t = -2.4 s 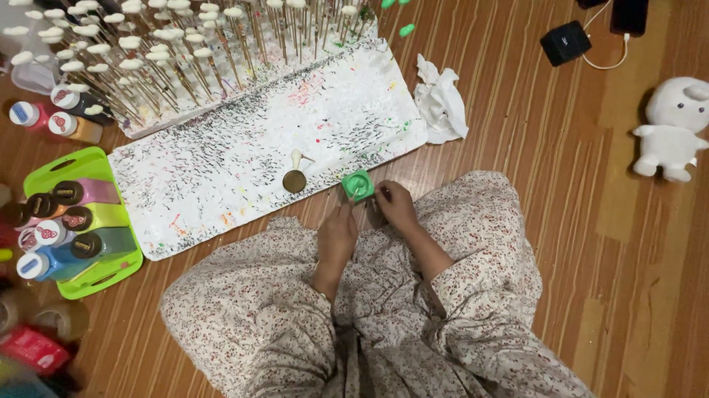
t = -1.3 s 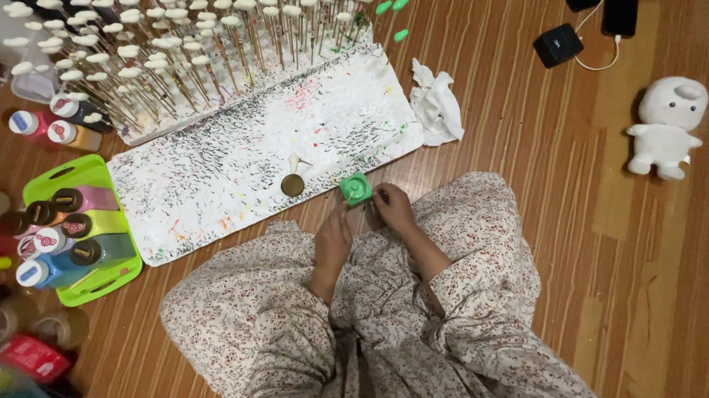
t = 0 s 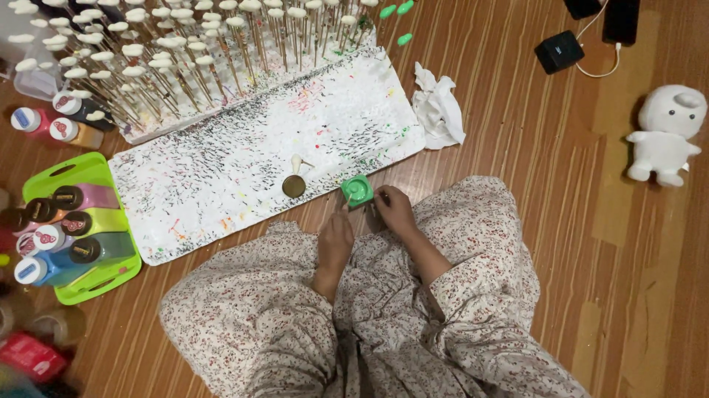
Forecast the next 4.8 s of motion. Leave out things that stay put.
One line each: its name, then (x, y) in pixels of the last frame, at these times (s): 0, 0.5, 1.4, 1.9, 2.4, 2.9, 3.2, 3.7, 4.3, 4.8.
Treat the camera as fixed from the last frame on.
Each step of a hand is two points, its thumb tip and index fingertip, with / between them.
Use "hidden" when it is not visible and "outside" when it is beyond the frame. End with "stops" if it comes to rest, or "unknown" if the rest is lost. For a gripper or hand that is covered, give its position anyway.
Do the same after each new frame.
wooden skewer with green-painted bud: (349, 202) (348, 202) (362, 228) (379, 242) (392, 225) (416, 241) (419, 273) (406, 289) (398, 210) (422, 237)
left hand: (343, 217)/(344, 212) (349, 213)/(348, 204) (355, 235)/(352, 232) (356, 238)/(356, 235) (362, 240)/(364, 238) (329, 226)/(330, 221) (327, 221)/(327, 213) (327, 217)/(326, 212) (312, 177)/(298, 170) (320, 172)/(320, 160)
right hand: (375, 198)/(375, 195) (376, 197)/(376, 194) (356, 235)/(359, 226) (373, 246)/(372, 239) (388, 228)/(388, 222) (397, 256)/(401, 241) (392, 283)/(402, 279) (395, 298)/(398, 289) (411, 170)/(393, 159) (422, 204)/(410, 188)

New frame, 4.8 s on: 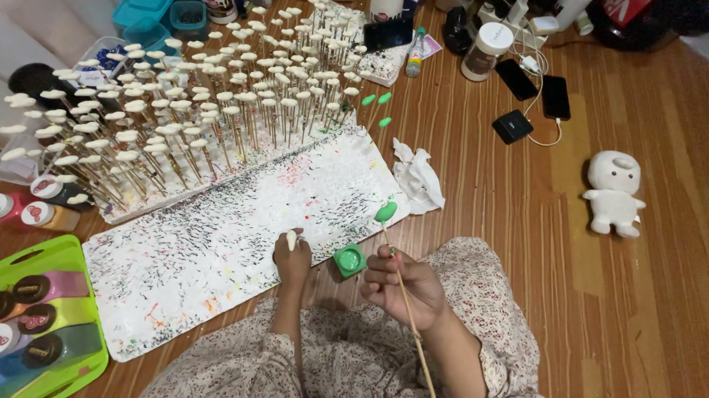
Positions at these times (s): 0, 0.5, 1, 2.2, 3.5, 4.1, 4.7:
wooden skewer with green-painted bud: (404, 296) (391, 280) (381, 254) (388, 269) (386, 309) (387, 302) (388, 229)
wooden skewer with white bud: (296, 238) (302, 238) (297, 345) outside (263, 397) (303, 351) (310, 269)
left hand: (300, 243)/(300, 232) (304, 239)/(305, 239) (292, 286)/(309, 271) (378, 344)/(388, 317) (302, 318)/(310, 299) (305, 312)/(307, 298) (305, 247)/(308, 241)
right hand: (400, 264)/(389, 251) (379, 267)/(376, 260) (369, 267)/(369, 258) (373, 293)/(369, 277) (387, 273)/(373, 264) (387, 272)/(374, 264) (384, 231)/(386, 219)

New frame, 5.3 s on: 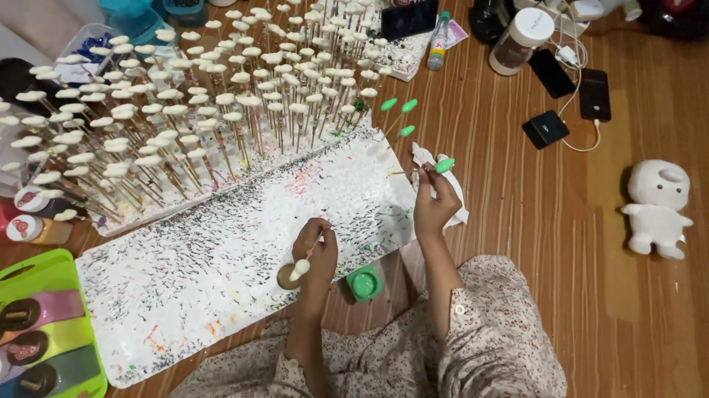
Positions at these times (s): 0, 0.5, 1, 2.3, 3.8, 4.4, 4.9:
wooden skewer with green-painted bud: (422, 170) (416, 161) (412, 156) (409, 145) stops
left hand: (323, 228)/(327, 226) (321, 224)/(327, 220) (323, 226)/(329, 226) (320, 234)/(322, 233) (293, 252)/(298, 243) (230, 179)/(221, 174) (224, 172)/(221, 172)
right hand: (421, 169)/(424, 168) (415, 160)/(419, 159) (414, 155)/(414, 154) (369, 203)/(372, 195) (337, 224)/(334, 217) (265, 176)/(264, 170) (258, 179)/(254, 166)

